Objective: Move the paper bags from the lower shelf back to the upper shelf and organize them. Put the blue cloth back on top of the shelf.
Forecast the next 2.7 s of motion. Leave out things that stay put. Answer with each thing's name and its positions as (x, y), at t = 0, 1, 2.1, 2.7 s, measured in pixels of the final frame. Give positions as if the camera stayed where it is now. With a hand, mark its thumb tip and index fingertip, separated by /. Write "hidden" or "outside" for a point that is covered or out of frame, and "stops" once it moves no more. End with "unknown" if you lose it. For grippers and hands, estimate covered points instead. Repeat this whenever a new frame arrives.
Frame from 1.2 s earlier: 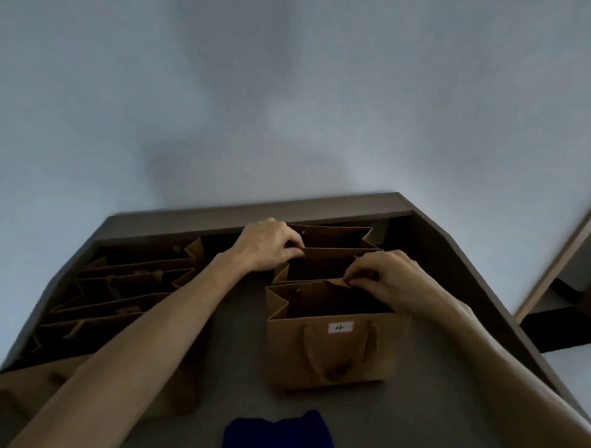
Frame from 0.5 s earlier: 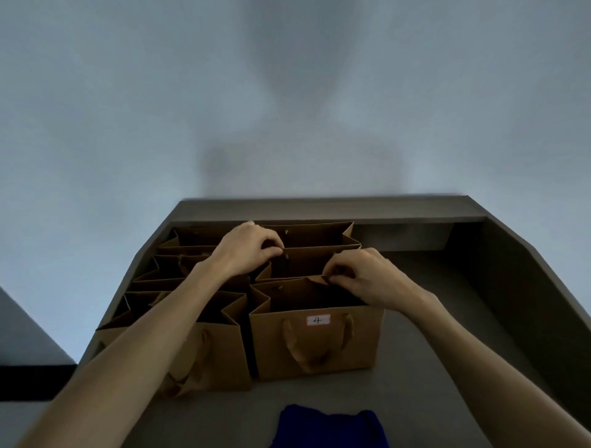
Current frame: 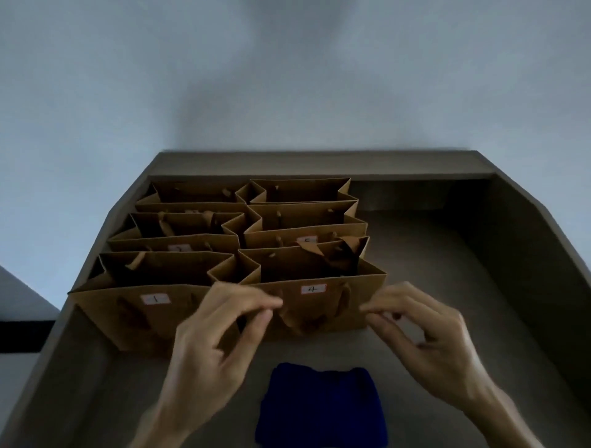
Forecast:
folded blue cloth: (321, 408) (331, 410) (331, 139) (327, 145)
left hand: (266, 316)/(277, 302) outside/(332, 384) (308, 151)/(322, 123) (306, 160)/(310, 128)
right hand: (373, 317)/(361, 304) (351, 437)/(331, 383) (349, 150)/(341, 126) (340, 158)/(341, 128)

